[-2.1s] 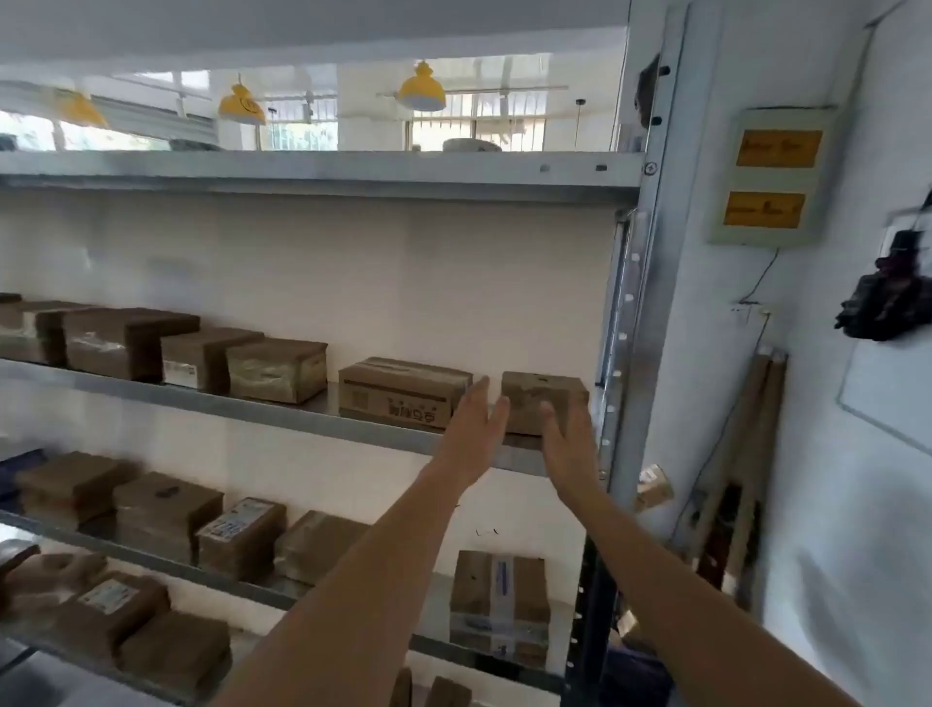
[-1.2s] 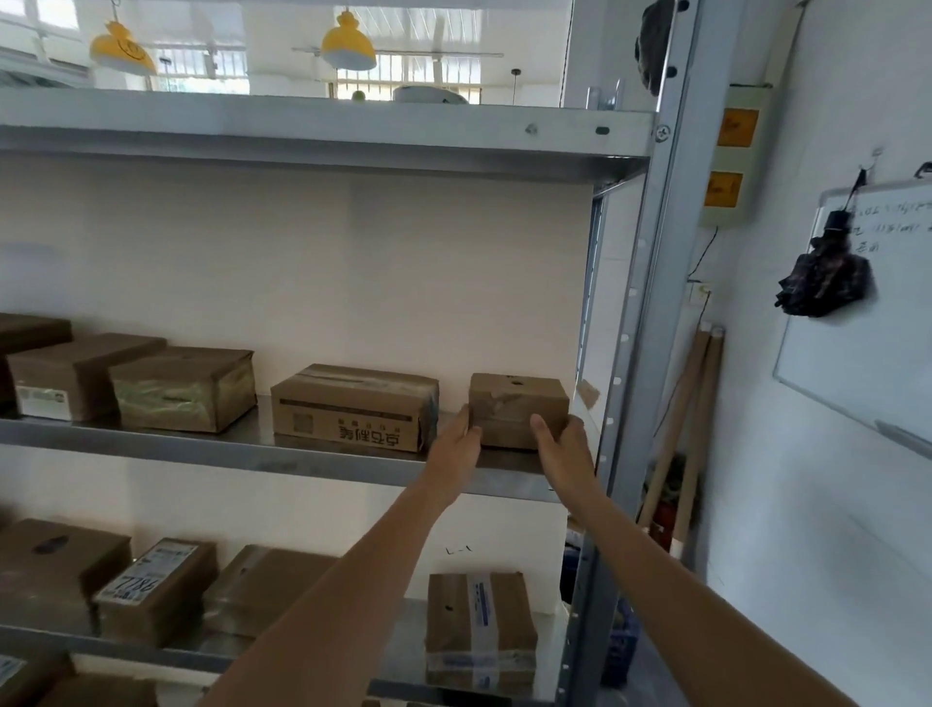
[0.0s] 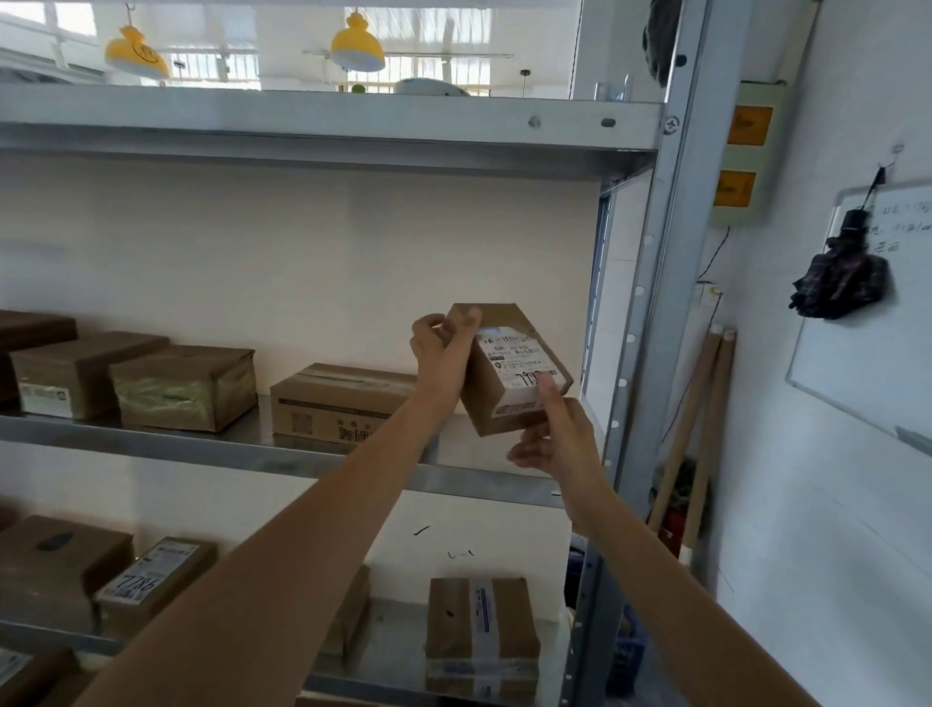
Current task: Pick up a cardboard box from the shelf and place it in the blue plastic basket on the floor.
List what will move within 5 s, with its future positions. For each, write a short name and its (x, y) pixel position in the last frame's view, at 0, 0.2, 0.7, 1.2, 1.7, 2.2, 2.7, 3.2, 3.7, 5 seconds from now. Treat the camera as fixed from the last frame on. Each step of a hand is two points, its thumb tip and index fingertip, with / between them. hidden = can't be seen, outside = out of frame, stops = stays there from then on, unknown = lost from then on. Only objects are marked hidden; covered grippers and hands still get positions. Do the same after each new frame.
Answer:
small cardboard box with white shipping label: (510, 367) (506, 378) (521, 389) (526, 421) stops
long printed cardboard box with blue tape: (344, 407) (344, 407) (344, 407) (344, 407) (344, 407) (350, 398) (347, 378) (350, 369) (353, 384) (354, 405)
left hand: (482, 305)/(451, 319) (460, 336)/(457, 350) (475, 380)/(489, 368) (474, 388)/(486, 380) (326, 391)/(343, 385) (288, 368)/(285, 368) (249, 369)/(290, 367) (268, 377)/(283, 371) (269, 377)/(290, 376) (131, 357)/(137, 343)
right hand: (540, 378)/(529, 400) (546, 372)/(541, 407) (544, 398)/(541, 402) (538, 453)/(572, 419) (401, 429)/(434, 388) (389, 393)/(432, 387) (428, 383)/(426, 386) (424, 393)/(432, 380) (425, 393)/(434, 381) (202, 364)/(247, 347)

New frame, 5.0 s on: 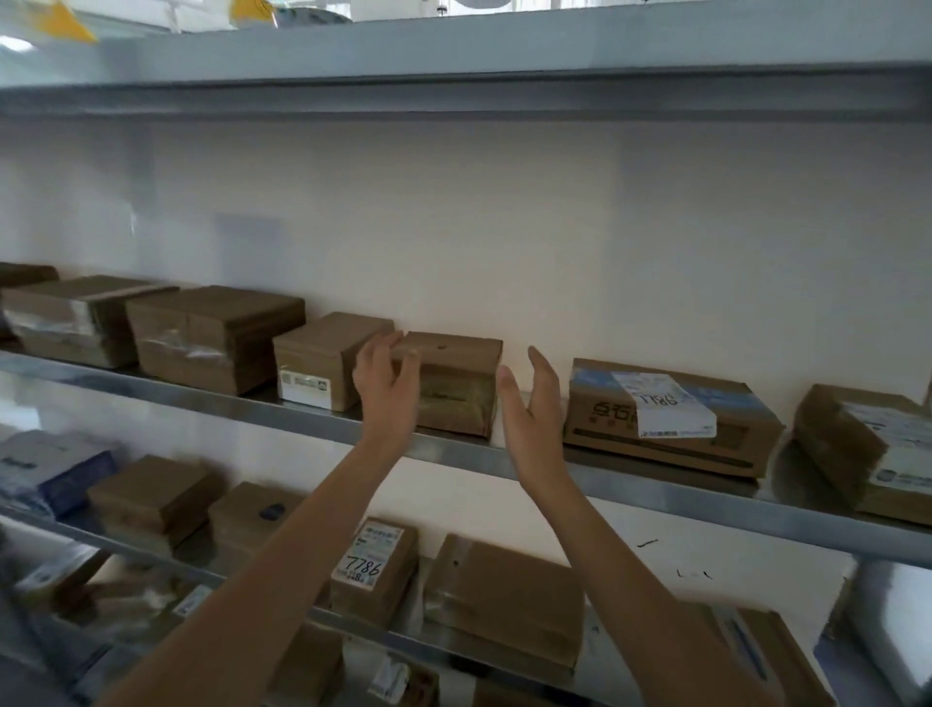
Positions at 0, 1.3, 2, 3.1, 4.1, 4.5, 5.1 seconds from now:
small yellow-taped cardboard box with handwritten note: (450, 382) (446, 364) (464, 361) hidden hidden hidden hidden
left hand: (413, 353)/(406, 334) (377, 335)/(410, 338) (400, 359)/(418, 331) outside unknown
right hand: (504, 366)/(530, 343) (501, 357)/(481, 351) (523, 370)/(528, 351) unknown

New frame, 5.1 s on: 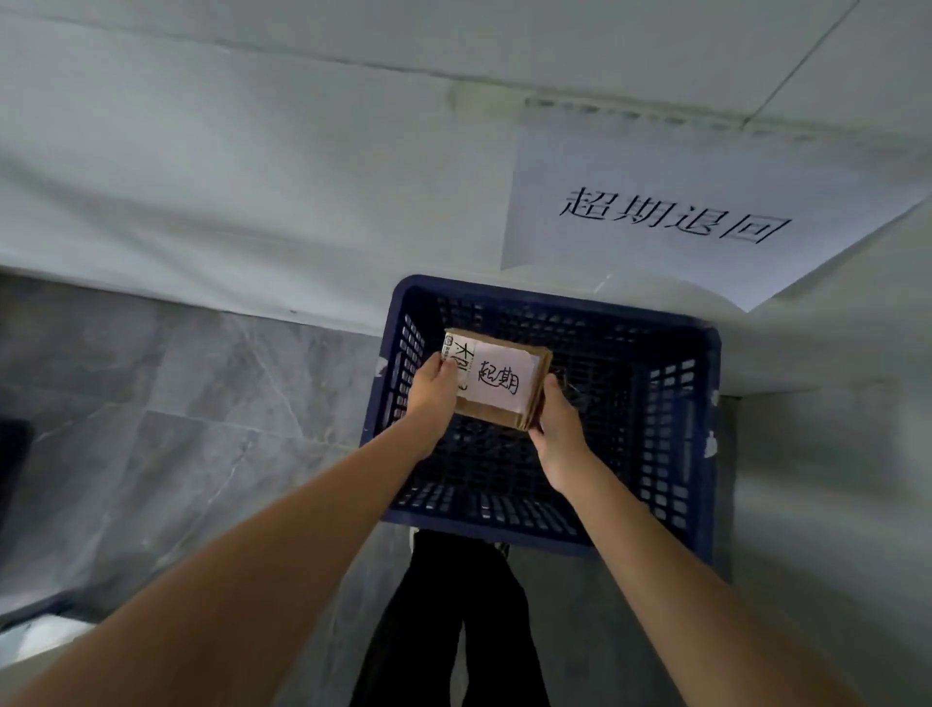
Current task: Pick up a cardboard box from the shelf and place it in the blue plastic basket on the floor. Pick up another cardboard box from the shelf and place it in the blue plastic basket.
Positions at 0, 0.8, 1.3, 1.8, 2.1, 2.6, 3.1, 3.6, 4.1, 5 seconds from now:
small yellow-taped cardboard box with handwritten note: (494, 378) (461, 357) (442, 371) (442, 371) hidden hidden hidden hidden hidden hidden
left hand: (449, 363)/(458, 365) (450, 360)/(429, 337) (391, 302)/(354, 243) unknown
right hand: (547, 376)/(518, 382) (486, 362)/(470, 364) (449, 271)/(462, 214) unknown

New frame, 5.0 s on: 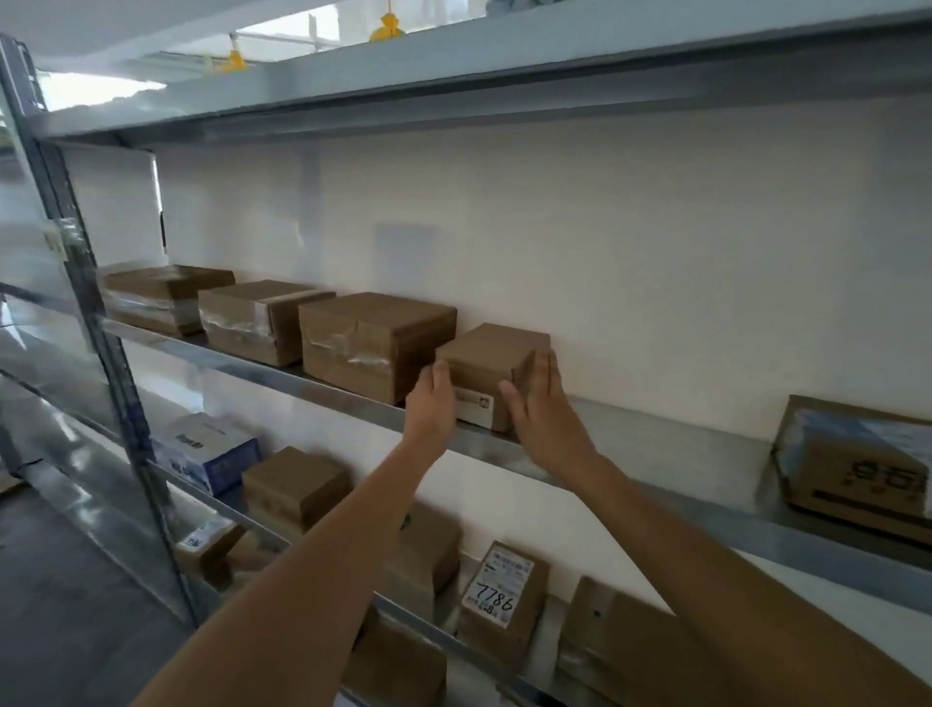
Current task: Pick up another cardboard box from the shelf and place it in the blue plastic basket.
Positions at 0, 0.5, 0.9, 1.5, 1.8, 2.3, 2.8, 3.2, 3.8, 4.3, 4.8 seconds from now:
small cardboard box with label and marker writing: (491, 375) (502, 352) (499, 362) (520, 353) (530, 388) (490, 375) stops
large cardboard box with handwritten note: (376, 344) (376, 344) (376, 344) (376, 344) (376, 344) (376, 344) (373, 346) (380, 346) (375, 310) (368, 295) (381, 295)
left hand: (439, 360)/(443, 362) (444, 334)/(481, 337) (444, 331)/(471, 346) (463, 363)/(471, 356) (472, 356)/(482, 355) (377, 288)/(388, 270) (303, 303)/(307, 294) (296, 304)/(325, 310) (283, 272)/(308, 276) (261, 269)/(324, 288) (253, 249)/(300, 245)
right hand: (501, 382)/(535, 351) (550, 333)/(545, 346) (515, 357)/(568, 318) (541, 355)/(590, 369) (555, 388)/(588, 426) (486, 346)/(528, 305) (363, 342)/(413, 322) (379, 343)/(404, 340) (361, 292)/(407, 303) (357, 248)/(434, 238) (347, 261)/(400, 269)

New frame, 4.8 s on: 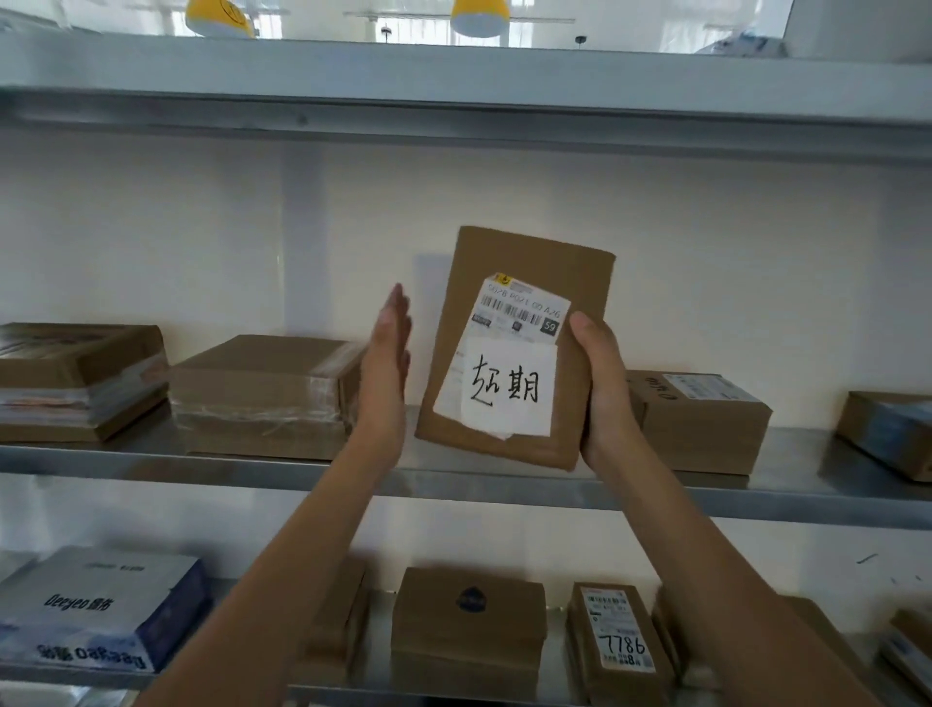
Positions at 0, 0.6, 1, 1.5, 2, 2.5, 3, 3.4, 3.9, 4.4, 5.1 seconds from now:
large cardboard box with handwritten note: (514, 347) (520, 353) (604, 374) (931, 464) outside hidden hidden hidden hidden hidden hidden
left hand: (397, 308)/(406, 293) (441, 314)/(458, 302) (525, 328)/(537, 313) (822, 381)/(813, 360) outside outside unknown
right hand: (561, 318)/(560, 317) (605, 317)/(545, 326) (708, 341)/(634, 345) outside unknown

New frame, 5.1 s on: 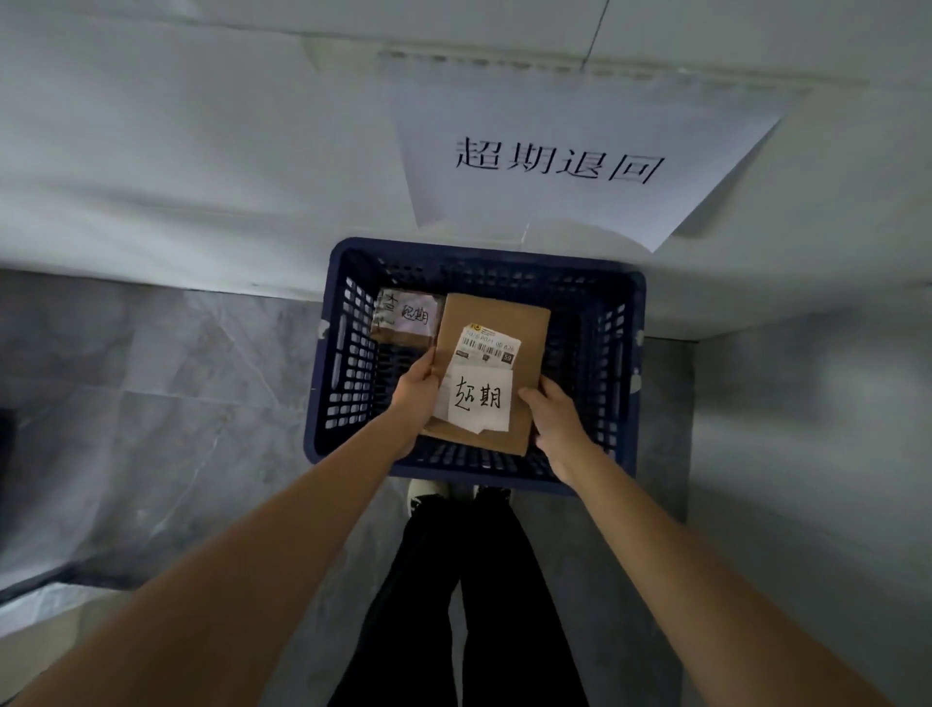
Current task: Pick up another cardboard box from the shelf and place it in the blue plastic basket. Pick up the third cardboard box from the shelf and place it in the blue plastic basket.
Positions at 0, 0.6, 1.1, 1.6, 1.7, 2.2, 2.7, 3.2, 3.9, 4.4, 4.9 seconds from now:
large cardboard box with handwritten note: (486, 373) (434, 386) (419, 383) (419, 385) (419, 385) (419, 385) hidden hidden hidden hidden hidden
left hand: (434, 375)/(438, 350) (412, 351)/(442, 339) (399, 358)/(428, 336) (401, 358)/(406, 318) (394, 355)/(389, 313) (18, 422)/outside unknown
right hand: (519, 390)/(520, 376) (439, 396)/(427, 407) (404, 404)/(402, 399) (449, 375)/(445, 378) (446, 359)/(456, 339) (197, 326)/(129, 219) unknown

